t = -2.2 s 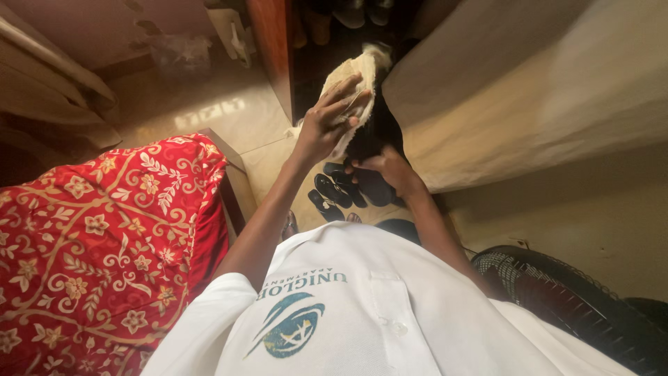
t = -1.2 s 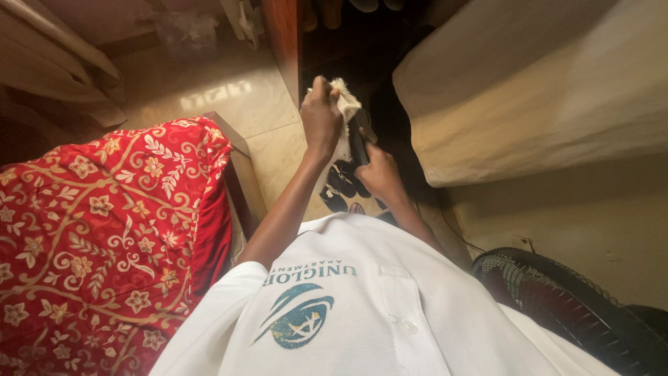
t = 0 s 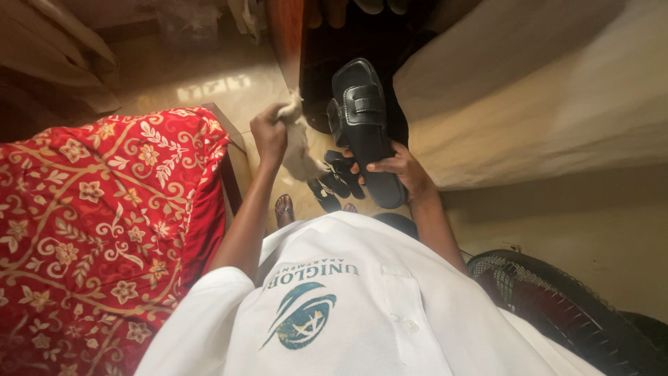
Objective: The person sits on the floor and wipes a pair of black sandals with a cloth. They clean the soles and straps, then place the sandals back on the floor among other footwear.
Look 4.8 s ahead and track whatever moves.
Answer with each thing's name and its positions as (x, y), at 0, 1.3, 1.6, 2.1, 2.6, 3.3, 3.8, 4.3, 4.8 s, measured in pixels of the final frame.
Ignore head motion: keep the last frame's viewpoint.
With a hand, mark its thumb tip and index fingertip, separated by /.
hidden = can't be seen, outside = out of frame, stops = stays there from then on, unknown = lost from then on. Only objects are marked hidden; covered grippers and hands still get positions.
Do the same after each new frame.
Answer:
black slide sandal: (368, 134) (384, 120) (364, 136) (379, 115) (367, 128) (346, 129) (358, 131) (344, 136) (347, 131)
cream cleaning cloth: (297, 141) (288, 140) (328, 101) (317, 154) (310, 96) (320, 128) (337, 113) (305, 76) (315, 80)
left hand: (280, 121)/(288, 101) (293, 129)/(305, 109) (327, 123)/(333, 89) (305, 145)/(310, 122) (314, 131)/(322, 101) (320, 125)/(325, 115) (357, 156)/(363, 130) (322, 94)/(321, 78) (332, 76)/(308, 47)
right hand: (371, 168)/(355, 143) (388, 148)/(366, 127) (362, 153)/(347, 142) (384, 137)/(357, 126) (374, 145)/(349, 137) (342, 143)/(354, 133) (375, 135)/(358, 144) (360, 147)/(342, 151) (378, 146)/(348, 150)

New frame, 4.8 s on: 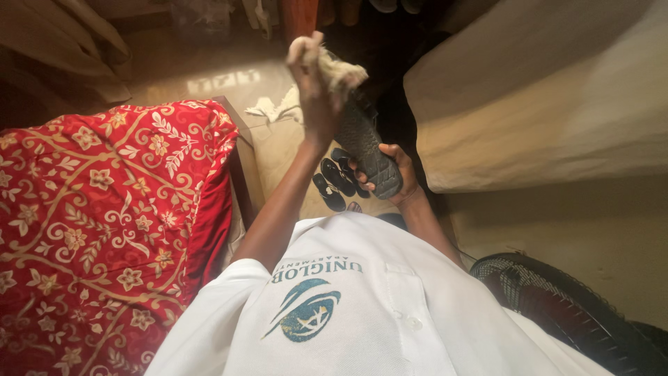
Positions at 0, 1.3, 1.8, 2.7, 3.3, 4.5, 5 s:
black slide sandal: (355, 127) (372, 130) (381, 126) (386, 109) (377, 124) (397, 98) (404, 93)
cream cleaning cloth: (326, 75) (317, 97) (346, 108) (340, 96) (341, 87) (329, 158) (389, 130)
left hand: (342, 72)/(320, 41) (317, 98)/(311, 80) (340, 136)/(345, 110) (343, 110)/(340, 85) (333, 107)/(340, 80) (329, 157)/(339, 139) (377, 156)/(398, 138)
right hand: (385, 143)/(355, 146) (405, 146)/(365, 147) (411, 141)/(374, 146) (414, 127)/(385, 126) (405, 138)/(373, 138) (424, 120)/(396, 114) (424, 118)/(405, 111)

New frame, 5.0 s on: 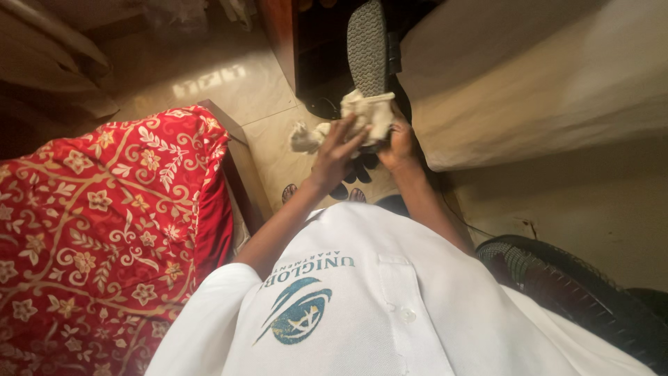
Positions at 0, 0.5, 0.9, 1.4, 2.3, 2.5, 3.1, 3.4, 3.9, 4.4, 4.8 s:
black slide sandal: (371, 75) (385, 79) (408, 62) (405, 90) (367, 88) (357, 91) (356, 115) (362, 105) (360, 103) (346, 118) (342, 124)
cream cleaning cloth: (360, 117) (380, 121) (330, 125) (340, 128) (335, 96) (367, 104) (292, 67) (355, 96) (386, 145) (316, 79) (285, 81)
left hand: (354, 144)/(369, 123) (373, 139)/(392, 121) (323, 138)/(337, 109) (336, 144)/(342, 113) (319, 115)/(333, 80) (358, 130)/(374, 104) (282, 81)/(281, 56) (337, 125)/(342, 106) (356, 151)/(370, 143) (306, 108)/(318, 88) (283, 113)/(288, 90)
right hand: (394, 98)/(375, 94) (405, 94)/(366, 94) (429, 79)/(398, 74) (429, 92)/(406, 84) (375, 110)/(366, 97) (372, 128)/(367, 106) (373, 131)/(361, 123) (370, 117)/(370, 113) (373, 139)/(368, 126) (363, 122)/(348, 116) (373, 126)/(349, 140)

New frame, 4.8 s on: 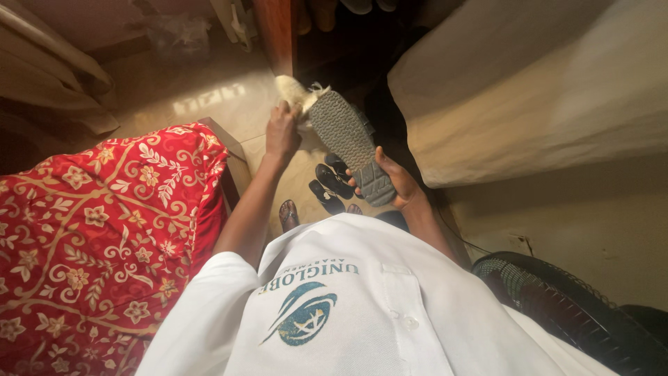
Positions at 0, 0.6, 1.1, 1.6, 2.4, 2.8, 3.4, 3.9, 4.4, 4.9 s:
black slide sandal: (351, 144) (360, 137) (357, 133) (364, 134) (371, 140) (388, 133) (400, 135) (381, 134) (377, 139) (387, 138)
cream cleaning cloth: (296, 98) (311, 134) (327, 110) (295, 150) (331, 80) (308, 146) (348, 144) (345, 177) (358, 167) (334, 170)
left hand: (292, 129)/(299, 107) (307, 151)/(306, 137) (330, 133)/(335, 106) (279, 145)/(284, 134) (332, 94)/(329, 77) (301, 140)/(305, 121) (337, 167)/(351, 152) (352, 143)/(350, 144) (358, 133)/(357, 137) (326, 139)/(326, 136)
right hand: (381, 147)/(357, 160) (378, 156)/(366, 145) (357, 173)/(363, 137) (383, 175)/(376, 142) (390, 169)/(376, 142) (413, 157)/(395, 141) (426, 148)/(398, 144) (384, 158)/(389, 139) (378, 166)/(383, 145) (388, 161)/(395, 144)

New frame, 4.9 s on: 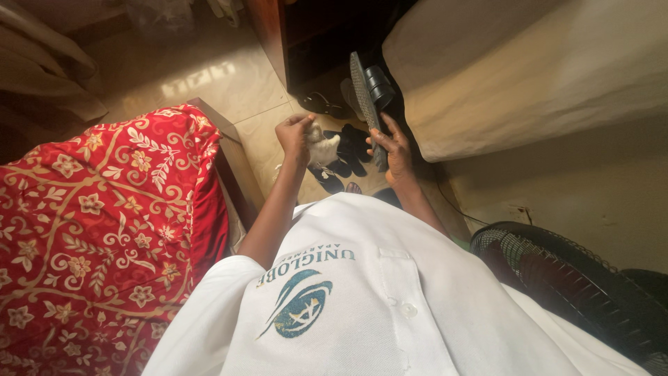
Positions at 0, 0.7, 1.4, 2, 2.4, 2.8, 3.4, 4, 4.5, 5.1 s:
black slide sandal: (371, 108) (369, 114) (367, 89) (366, 77) (321, 77) (327, 71) (350, 93) (353, 87) (338, 85) (317, 89)
cream cleaning cloth: (320, 146) (312, 123) (347, 105) (333, 157) (348, 148) (369, 111) (382, 101) (383, 112) (362, 83) (352, 144)
left hand: (308, 114)/(309, 111) (298, 107)/(293, 105) (345, 128)/(357, 113) (353, 115)/(347, 104) (351, 102)/(346, 103) (348, 121)/(357, 82) (366, 114)/(350, 114) (353, 122)/(357, 104) (328, 112)/(339, 110) (298, 100)/(325, 100)
right hand: (374, 132)/(380, 113) (387, 147)/(372, 121) (376, 116)/(375, 97) (371, 111)/(374, 83) (362, 120)/(349, 102) (381, 132)/(368, 139) (367, 116)/(364, 107) (415, 101)/(388, 89) (333, 114)/(354, 79) (358, 154)/(345, 149)

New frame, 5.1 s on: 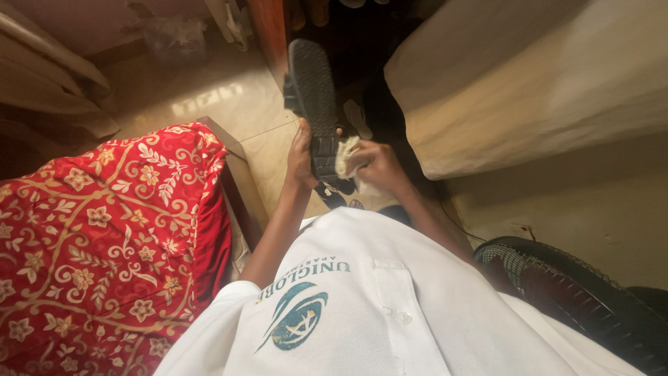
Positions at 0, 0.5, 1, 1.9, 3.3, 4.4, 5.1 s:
black slide sandal: (317, 110) (348, 112) (340, 136) (361, 98) (298, 92) (314, 99) (326, 116)
cream cleaning cloth: (353, 162) (356, 117) (355, 105) (376, 140) (328, 137) (320, 150) (324, 160)
left hand: (299, 120)/(326, 119) (330, 125)/(348, 123) (334, 136)/(344, 131) (345, 112)/(360, 103) (302, 95)/(299, 93) (325, 119)/(304, 99) (323, 126)/(325, 131)
right hand: (359, 171)/(346, 167) (352, 135)/(341, 127) (340, 127)/(331, 121) (391, 131)/(386, 120) (331, 141)/(336, 130) (316, 154)/(321, 145) (326, 155)/(328, 150)

